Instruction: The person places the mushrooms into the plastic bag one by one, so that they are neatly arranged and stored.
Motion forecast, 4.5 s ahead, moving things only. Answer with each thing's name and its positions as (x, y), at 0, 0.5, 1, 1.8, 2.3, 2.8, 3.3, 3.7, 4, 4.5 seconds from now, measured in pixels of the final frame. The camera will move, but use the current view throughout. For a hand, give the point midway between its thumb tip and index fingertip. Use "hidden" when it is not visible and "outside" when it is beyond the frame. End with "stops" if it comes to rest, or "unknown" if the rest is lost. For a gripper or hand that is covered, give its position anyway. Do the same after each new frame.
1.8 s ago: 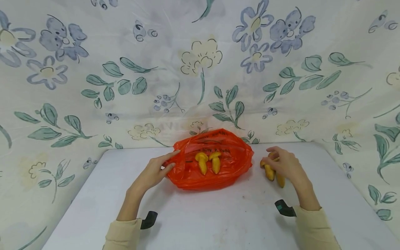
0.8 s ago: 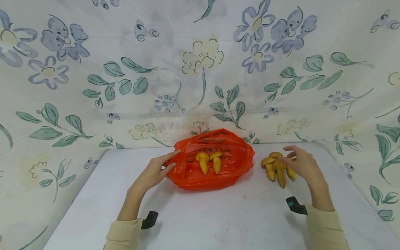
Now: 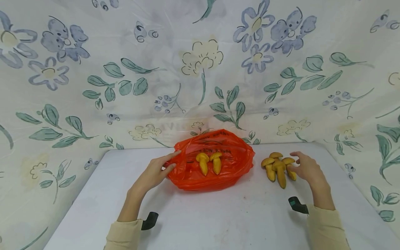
small yellow mushroom: (290, 167) (290, 167) (290, 167) (290, 167) (291, 164) (292, 161) (292, 158) (290, 156) (285, 155) (277, 156)
right hand: (278, 161) (277, 163) (277, 163) (278, 164) (278, 162) (280, 160) (279, 157) (276, 154) (270, 153) (262, 154)

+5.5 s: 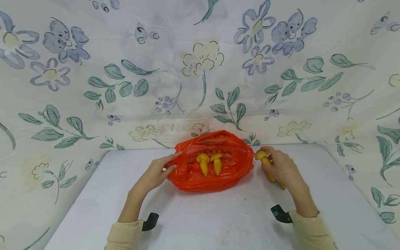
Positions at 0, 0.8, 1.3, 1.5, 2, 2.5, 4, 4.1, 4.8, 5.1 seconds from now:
small yellow mushroom: (264, 158) (252, 154) (246, 148) (243, 147) (237, 149) (233, 153) (229, 160) stops
right hand: (250, 155) (240, 152) (233, 147) (230, 146) (225, 147) (221, 150) (218, 157) stops

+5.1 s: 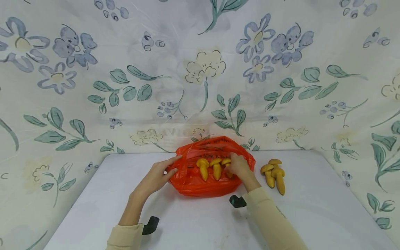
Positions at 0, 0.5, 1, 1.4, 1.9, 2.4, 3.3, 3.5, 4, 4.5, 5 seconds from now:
right hand: (216, 163) (216, 162) (217, 159) (217, 155) (219, 155) (225, 156) (241, 162) (244, 163) (249, 163) (255, 163) (261, 162)

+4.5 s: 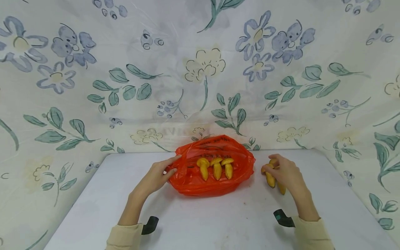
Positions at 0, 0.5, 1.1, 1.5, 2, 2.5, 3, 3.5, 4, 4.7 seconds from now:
long-stemmed yellow mushroom: (282, 187) (282, 187) (282, 187) (282, 187) (280, 180) (280, 180) (280, 180) (280, 179) (281, 180) (282, 177)
right hand: (255, 162) (261, 162) (266, 165) (267, 171) (268, 174) (268, 174) (268, 174) (268, 174) (268, 174) (270, 170)

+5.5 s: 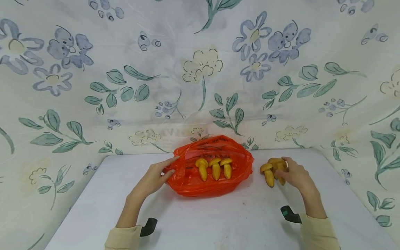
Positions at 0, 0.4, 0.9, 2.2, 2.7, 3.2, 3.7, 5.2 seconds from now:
long-stemmed yellow mushroom: (281, 173) (280, 171) (277, 169) (264, 169) (258, 167) (251, 161) (239, 156) (212, 164)
right hand: (269, 165) (267, 164) (265, 163) (250, 163) (245, 161) (238, 156) (227, 152) (199, 158)

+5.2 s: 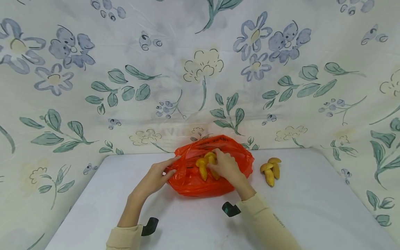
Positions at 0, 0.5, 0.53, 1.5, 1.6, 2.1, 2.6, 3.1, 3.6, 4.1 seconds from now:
long-stemmed yellow mushroom: (212, 163) (203, 165) (203, 165) (196, 166) (195, 166) (192, 167) stops
right hand: (200, 158) (193, 159) (192, 160) (185, 161) (185, 162) (181, 163) (182, 166) stops

